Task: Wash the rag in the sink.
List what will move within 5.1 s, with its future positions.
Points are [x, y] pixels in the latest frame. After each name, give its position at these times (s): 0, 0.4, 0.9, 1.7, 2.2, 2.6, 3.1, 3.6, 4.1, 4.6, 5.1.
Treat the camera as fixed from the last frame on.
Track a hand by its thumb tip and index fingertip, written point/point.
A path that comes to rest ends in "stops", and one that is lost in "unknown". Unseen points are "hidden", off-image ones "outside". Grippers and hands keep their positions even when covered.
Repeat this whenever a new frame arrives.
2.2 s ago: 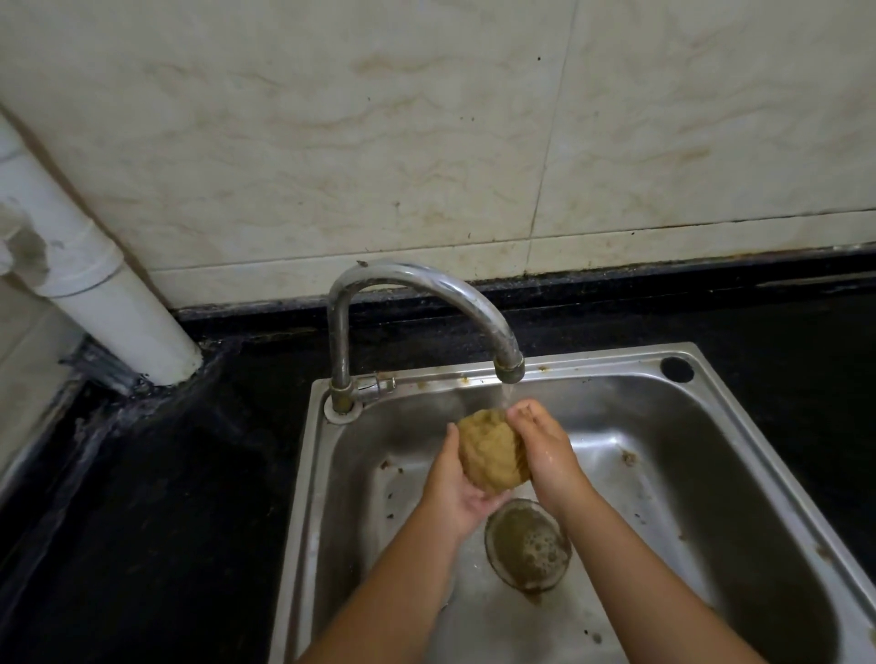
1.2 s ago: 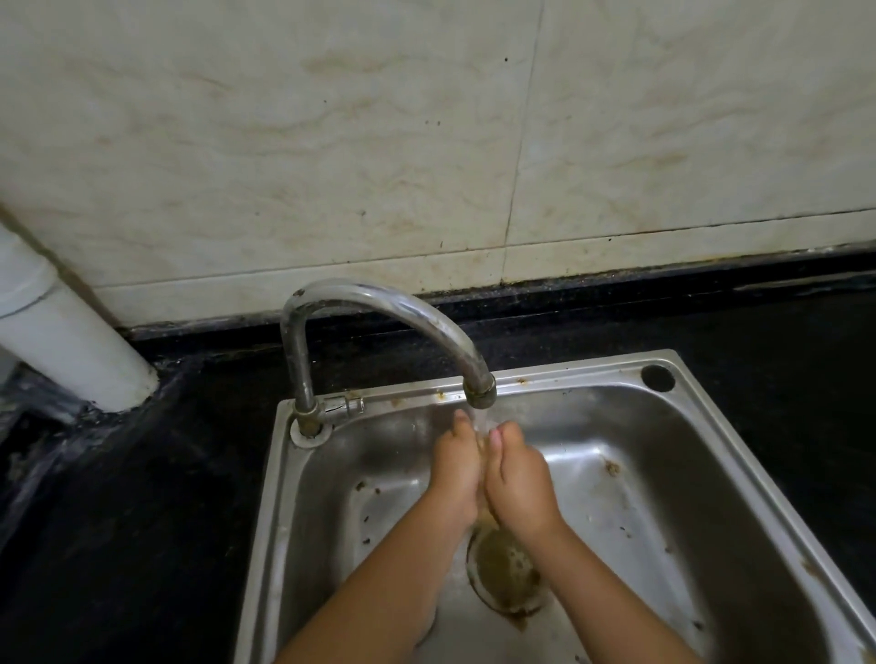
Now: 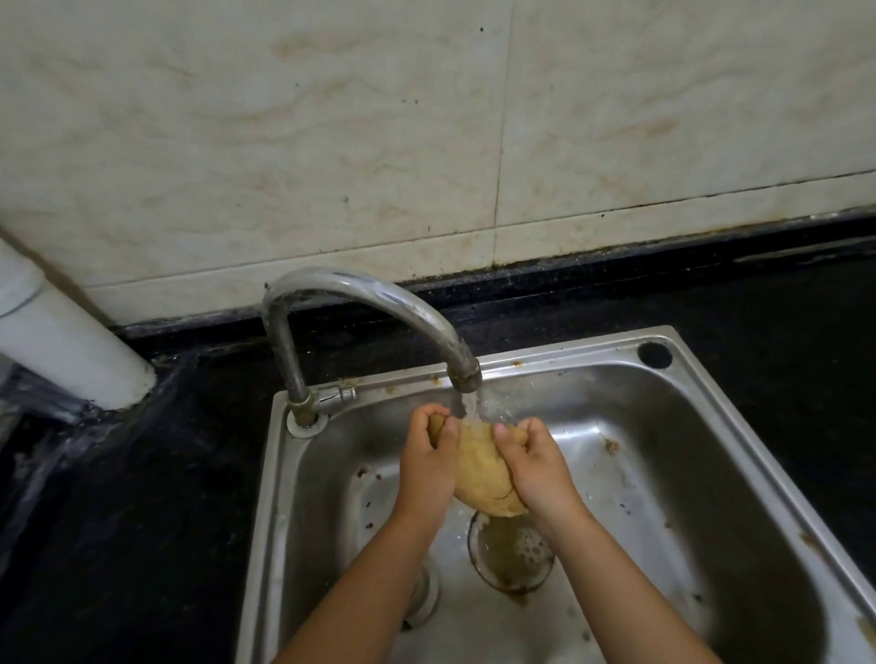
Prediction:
yellow rag: [482, 468] [473, 485] [465, 477] [481, 464] [482, 455] [485, 468] [506, 486] [504, 467] [480, 496] [486, 491] [508, 485]
left hand: [450, 417]/[456, 412] [452, 409]/[468, 434] [451, 390]/[470, 412] [450, 409]/[465, 411] [447, 425]/[432, 420] [447, 420]/[461, 422] [478, 416]/[509, 431] [474, 403]/[496, 415] [443, 406]/[475, 437] [459, 400]/[490, 431] [485, 406]/[513, 434]
right hand: [493, 421]/[503, 440] [480, 434]/[478, 461] [463, 409]/[467, 425] [504, 406]/[499, 414] [483, 428]/[485, 432] [493, 452]/[480, 427] [498, 416]/[502, 437] [508, 398]/[498, 413] [470, 430]/[472, 483] [482, 408]/[473, 454] [505, 395]/[492, 426]

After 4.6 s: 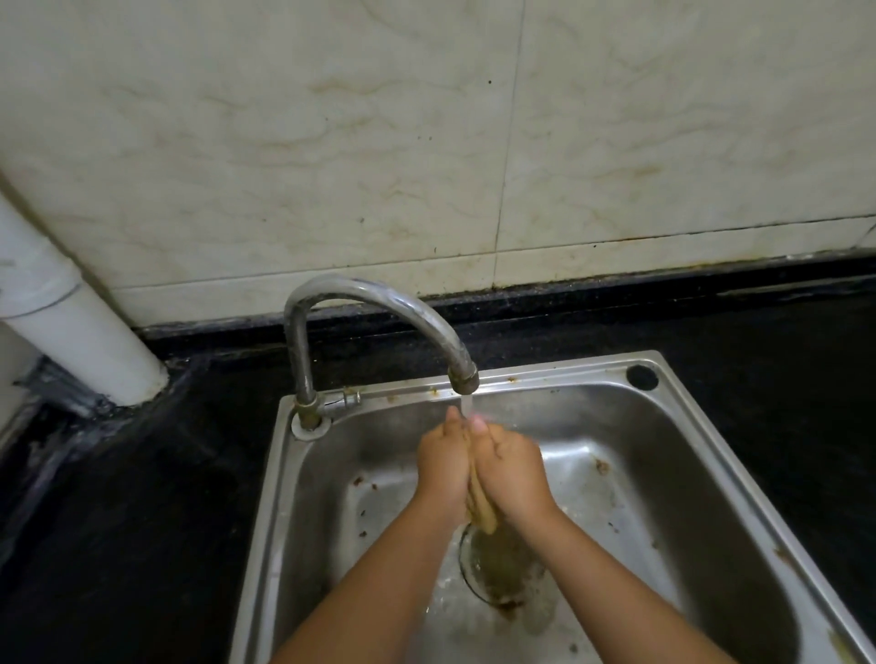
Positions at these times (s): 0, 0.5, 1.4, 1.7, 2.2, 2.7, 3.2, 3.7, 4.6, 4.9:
yellow rag: [478, 493] [498, 489] [479, 481] [481, 464] [484, 485] [477, 468] [457, 459] [479, 464] [492, 479] [465, 478]
left hand: [456, 407]/[484, 437] [480, 413]/[505, 440] [439, 416]/[466, 433] [462, 432]/[464, 428] [469, 444]/[472, 433] [434, 403]/[475, 419] [444, 411]/[470, 430] [427, 405]/[459, 422] [474, 410]/[499, 422] [448, 403]/[475, 416]
right hand: [477, 414]/[467, 457] [499, 404]/[486, 434] [494, 422]/[493, 455] [489, 432]/[493, 391] [483, 431]/[465, 432] [466, 422]/[471, 457] [458, 419]/[454, 445] [497, 414]/[483, 433] [485, 391]/[485, 411] [467, 413]/[467, 440]

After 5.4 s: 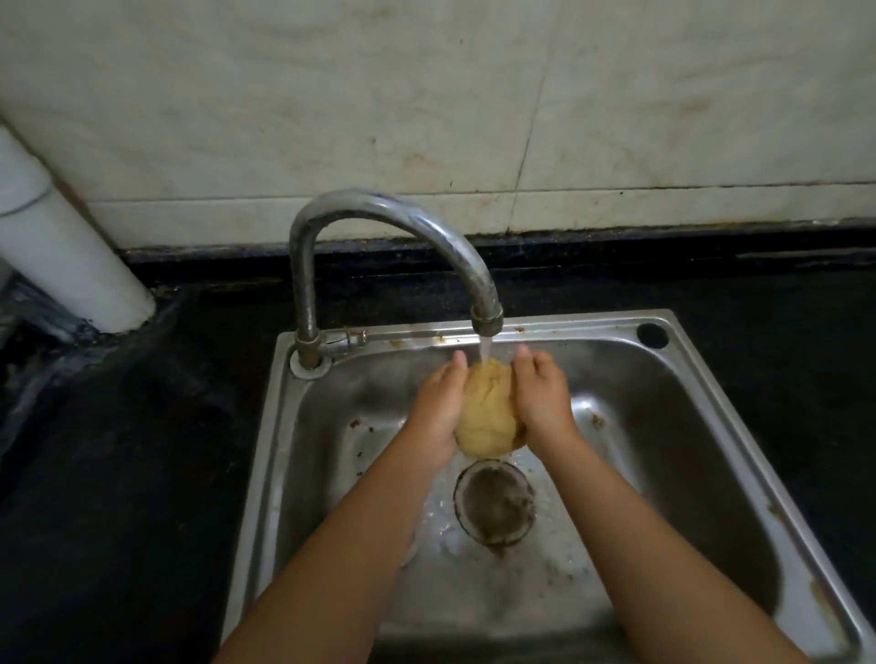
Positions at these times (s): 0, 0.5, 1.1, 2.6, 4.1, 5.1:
yellow rag: [489, 409] [484, 410] [493, 408] [458, 382] [558, 509] [753, 493]
left hand: [461, 348]/[490, 367] [458, 373]/[472, 372] [455, 374]/[468, 374] [395, 353]/[366, 326] [558, 537]/[532, 508] [766, 507]/[735, 457]
right hand: [517, 342]/[506, 365] [488, 379]/[487, 354] [499, 371]/[502, 354] [468, 359]/[481, 385] [559, 524]/[567, 475] [787, 517]/[745, 489]

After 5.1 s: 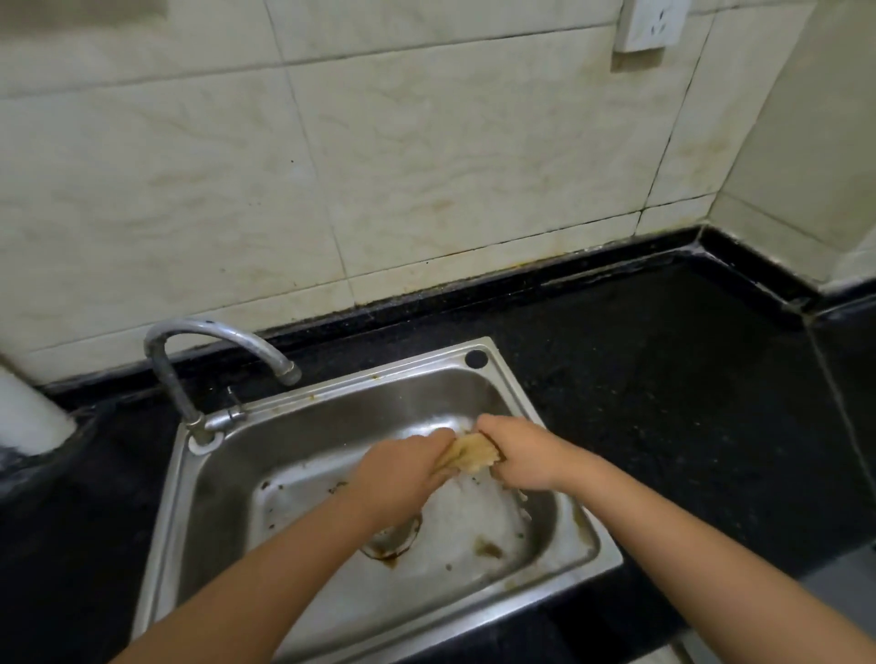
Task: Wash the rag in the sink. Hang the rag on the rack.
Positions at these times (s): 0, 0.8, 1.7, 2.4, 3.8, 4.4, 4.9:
yellow rag: [469, 453] [476, 440] [485, 443] [506, 463] [306, 346] [270, 383] [301, 388]
left hand: [463, 459]/[459, 432] [476, 451]/[467, 418] [501, 456]/[488, 455] [504, 470]/[482, 444] [279, 357]/[284, 348] [217, 334]/[209, 333] [271, 378]/[249, 310]
right hand: [493, 463]/[473, 452] [497, 449]/[497, 458] [497, 438]/[486, 422] [534, 498]/[530, 482] [343, 351]/[310, 325] [297, 398]/[285, 358] [297, 354]/[265, 324]

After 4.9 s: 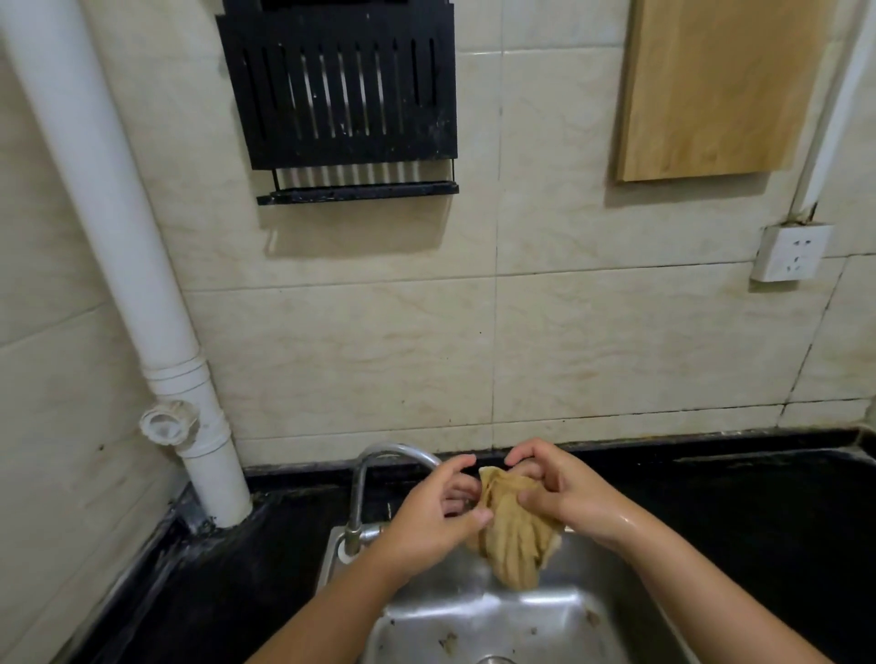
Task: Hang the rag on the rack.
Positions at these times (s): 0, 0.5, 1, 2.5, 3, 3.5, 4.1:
yellow rag: [515, 527] [512, 513] [453, 426] [408, 189] [412, 186] [406, 178] [399, 173]
left hand: [489, 513]/[476, 453] [484, 498]/[471, 494] [427, 402]/[430, 392] [393, 193]/[399, 168] [368, 233]/[380, 212] [385, 226]/[375, 206] [368, 209]/[367, 158]
right hand: [513, 497]/[501, 469] [516, 479]/[510, 458] [479, 399]/[473, 402] [428, 196]/[428, 192] [437, 184]/[435, 192] [438, 195]/[431, 193] [441, 207]/[434, 160]

